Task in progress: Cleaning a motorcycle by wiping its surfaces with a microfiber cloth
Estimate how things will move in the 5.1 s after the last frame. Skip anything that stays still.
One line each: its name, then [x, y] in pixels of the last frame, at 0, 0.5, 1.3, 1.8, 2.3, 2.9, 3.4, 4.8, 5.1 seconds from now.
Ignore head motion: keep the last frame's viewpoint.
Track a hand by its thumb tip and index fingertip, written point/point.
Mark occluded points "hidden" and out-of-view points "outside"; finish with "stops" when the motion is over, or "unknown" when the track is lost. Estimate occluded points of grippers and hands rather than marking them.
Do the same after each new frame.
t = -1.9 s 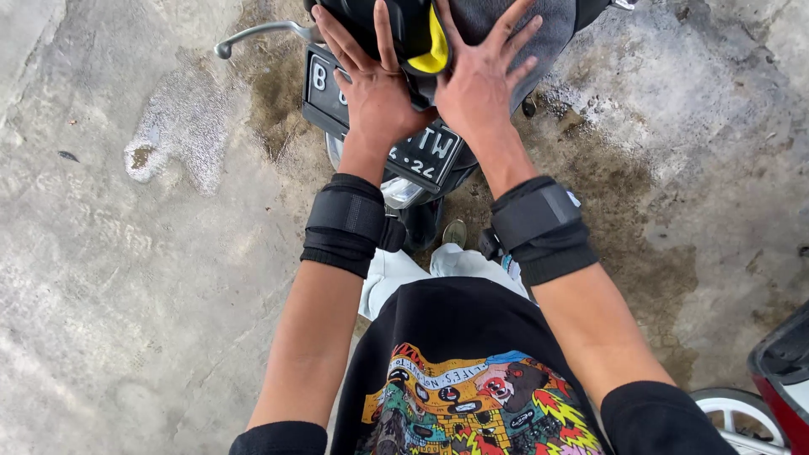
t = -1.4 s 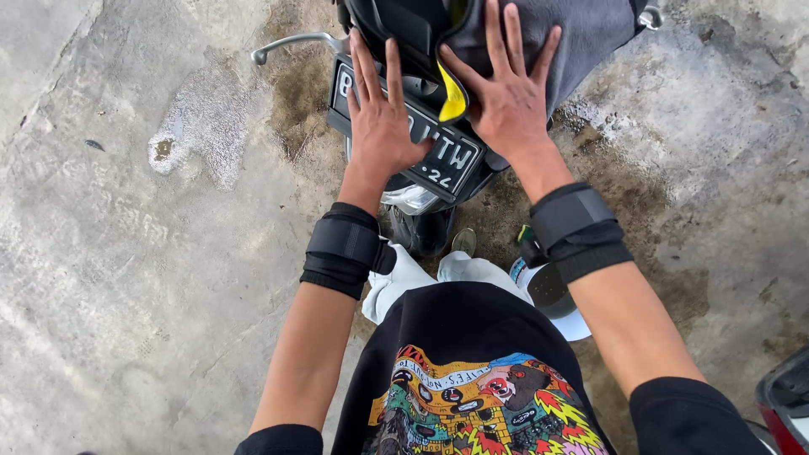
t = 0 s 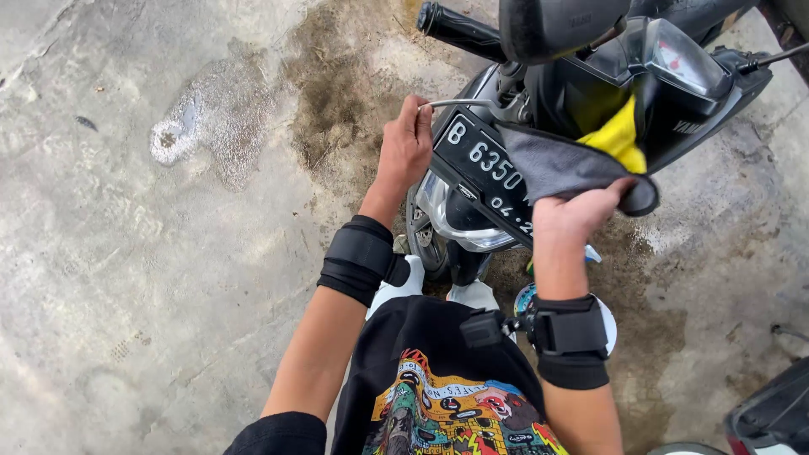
grey and yellow microfiber cloth: [584, 158] [481, 127] [487, 106] [614, 210] [675, 132] [658, 144] outside [775, 81] [799, 48]
left hand: [429, 106]/[426, 109] [430, 113]/[422, 107] [432, 116]/[425, 111] [433, 145]/[433, 149] [511, 160]/[489, 156] [609, 167]/[563, 178] [716, 134]/[651, 132] outside/[808, 11] outside
right hand: [633, 176]/[611, 140] [501, 113]/[483, 98] [486, 96]/[477, 92] [695, 231]/[663, 185] [663, 129]/[748, 86] [686, 126]/[709, 108] outside outside outside

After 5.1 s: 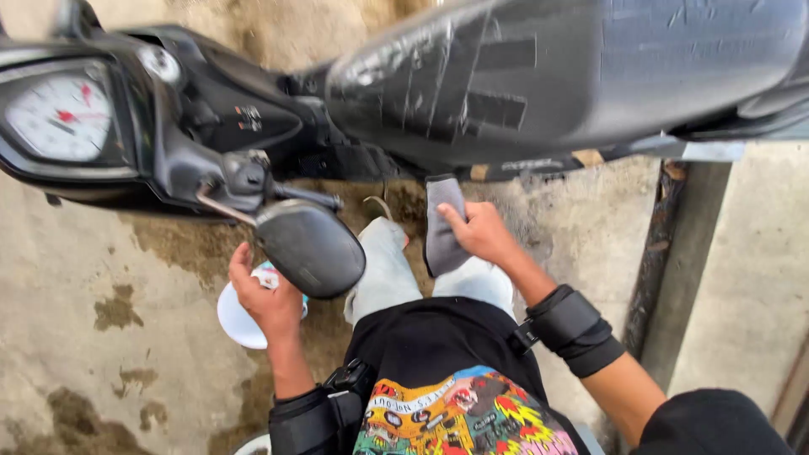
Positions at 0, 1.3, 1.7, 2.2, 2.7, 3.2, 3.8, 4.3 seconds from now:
grey and yellow microfiber cloth: [445, 227] [560, 254] [484, 200] [484, 200] [487, 235] [482, 239] [547, 164] [538, 176]
left hand: [286, 254]/[246, 245] [440, 222]/[433, 205] [503, 227]/[501, 210] [473, 234]/[472, 220] [481, 241]/[480, 221] [493, 222]/[492, 218] [504, 214]/[500, 205] [494, 215]/[492, 205]
right hand: [443, 213]/[450, 222] [619, 229]/[588, 217] [503, 205]/[499, 198] [480, 228]/[480, 215] [498, 219]/[497, 222] [483, 241]/[477, 230] [533, 171]/[543, 160] [523, 175]/[538, 168]

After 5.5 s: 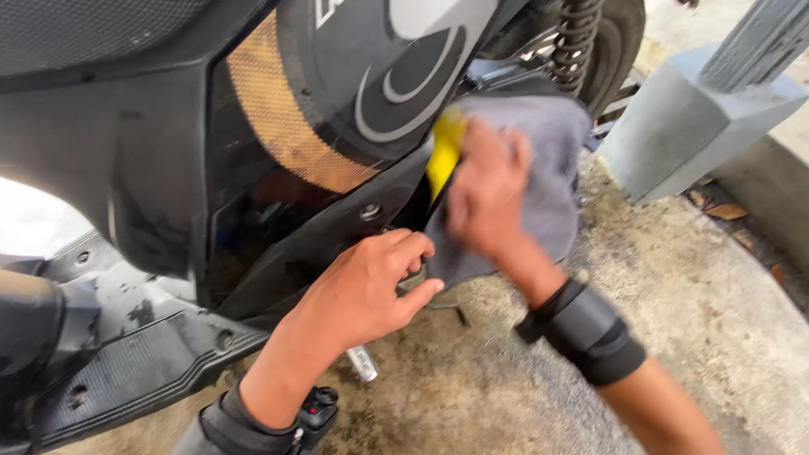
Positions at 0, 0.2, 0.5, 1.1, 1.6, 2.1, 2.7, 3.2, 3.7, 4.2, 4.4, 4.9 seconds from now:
grey and yellow microfiber cloth: [516, 183] [491, 190] [537, 182] [531, 172] [535, 179] [499, 205] [532, 176] [544, 159] [507, 228] [473, 265] [477, 255] [504, 230]
left hand: [438, 285]/[425, 259] [437, 286]/[424, 262] [434, 286]/[423, 264] [424, 270]/[408, 271] [435, 246]/[414, 235] [435, 235]/[410, 229] [431, 249]/[413, 232] [411, 262]/[401, 241] [428, 260]/[414, 238] [411, 266]/[402, 241] [415, 266]/[408, 239] [397, 265]/[393, 242]
right hand: [444, 195]/[445, 172] [416, 245]/[402, 212] [523, 146]/[532, 105] [558, 112]/[585, 65] [551, 107]/[581, 87] [436, 233]/[457, 177] [467, 185]/[504, 133] [492, 152]/[507, 112] [429, 259]/[431, 244] [412, 286]/[409, 250] [425, 288]/[424, 255] [480, 259]/[501, 207]

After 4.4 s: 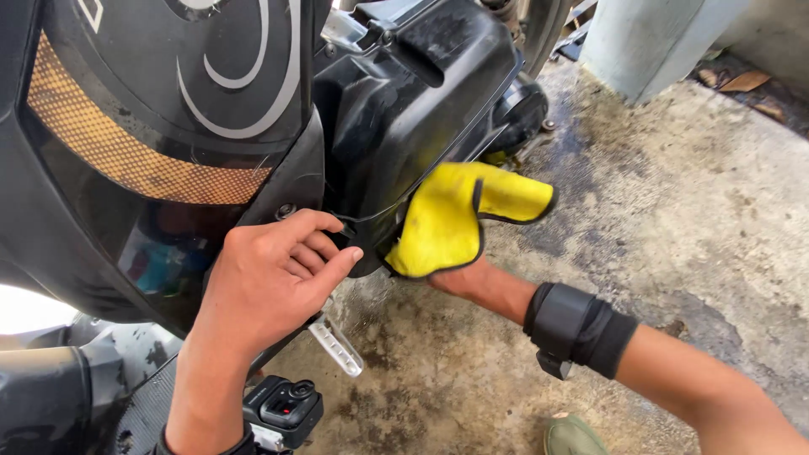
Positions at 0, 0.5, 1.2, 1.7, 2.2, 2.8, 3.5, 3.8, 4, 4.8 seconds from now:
grey and yellow microfiber cloth: [458, 215] [481, 180] [522, 139] [527, 124] [513, 146] [523, 151] [415, 385] [448, 354] [485, 323] [486, 370]
left hand: [352, 258]/[338, 232] [334, 262]/[324, 239] [340, 263]/[326, 245] [344, 248]/[325, 236] [340, 247]/[320, 242] [348, 241]/[325, 237] [344, 243]/[326, 229] [344, 242]/[325, 229] [347, 242]/[326, 231] [425, 308]/[435, 290]
right hand: [408, 264]/[397, 232] [454, 220]/[462, 159] [538, 124]/[510, 123] [531, 118]/[529, 101] [520, 125]/[527, 79] [472, 201]/[467, 207] [435, 402]/[396, 377] [446, 367]/[418, 294] [459, 291]/[428, 246] [504, 295]/[466, 303]

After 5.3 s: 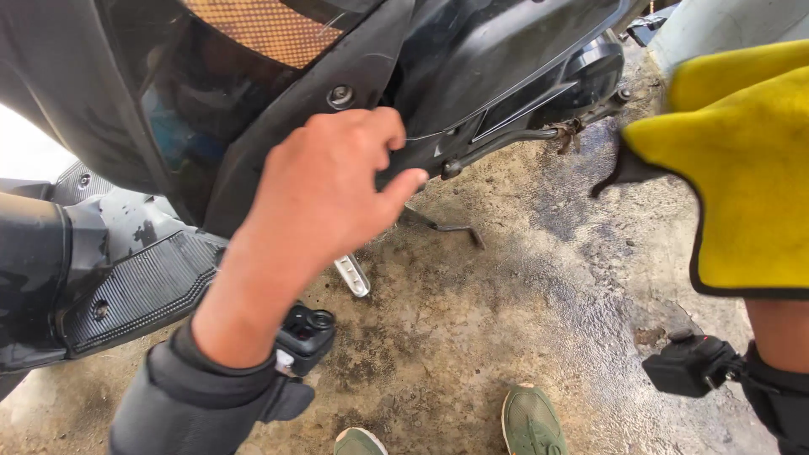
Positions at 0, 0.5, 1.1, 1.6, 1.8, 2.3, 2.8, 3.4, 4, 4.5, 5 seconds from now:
grey and yellow microfiber cloth: [740, 164] [545, 185] [578, 139] [523, 164] [458, 210] [459, 221] [468, 223] [442, 188] [441, 210] [471, 133] [493, 125]
left hand: [418, 177]/[394, 148] [397, 176]/[384, 162] [397, 172]/[385, 155] [398, 166]/[379, 149] [402, 164]/[378, 150] [406, 171]/[378, 158] [399, 171]/[371, 158] [393, 171]/[366, 156] [403, 165]/[379, 147] [402, 166]/[383, 141] [391, 168]/[372, 152]
right hand: [558, 168]/[532, 142] [533, 183]/[544, 147] [538, 159]/[547, 134] [483, 162]/[492, 147] [459, 160]/[468, 147] [417, 193]/[426, 173] [413, 179]/[423, 156] [379, 186]/[378, 141] [403, 225]/[387, 185] [412, 198]/[403, 139] [458, 142]/[456, 96]

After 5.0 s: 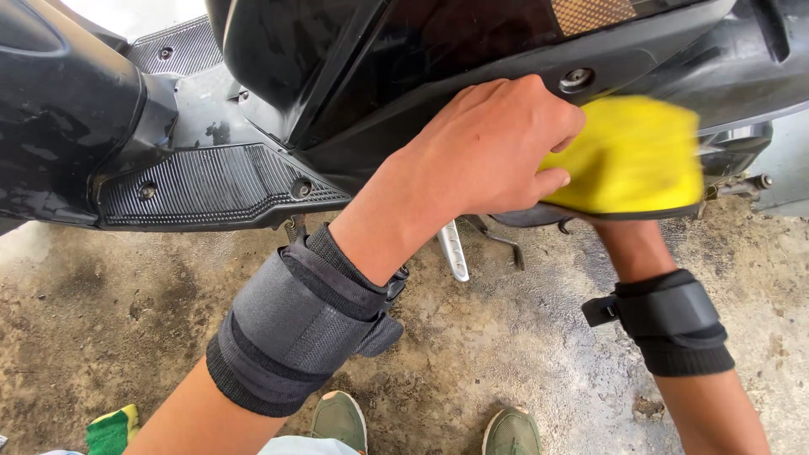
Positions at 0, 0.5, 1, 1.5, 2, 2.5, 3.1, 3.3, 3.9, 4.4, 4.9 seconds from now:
grey and yellow microfiber cloth: [619, 162] [724, 133] [532, 221] [639, 170] [659, 187] [580, 202] [796, 87] [701, 112] [793, 53] outside [775, 114]
left hand: [554, 171]/[543, 148] [567, 178]/[563, 143] [561, 181]/[548, 151] [559, 182]/[540, 157] [556, 181]/[546, 158] [560, 184]/[548, 160] [560, 184]/[552, 157] [559, 186]/[546, 162] [560, 185]/[547, 161] [564, 190]/[549, 165] [564, 193]/[551, 166]
right hand: [573, 164]/[594, 119] [712, 106]/[724, 78] [479, 230]/[488, 189] [539, 180]/[629, 142] [587, 181]/[622, 149] [526, 195]/[556, 173] [738, 57]/[771, 17] [577, 151]/[620, 95] [757, 60]/[769, 7] [779, 50]/outside [740, 118]/[778, 78]

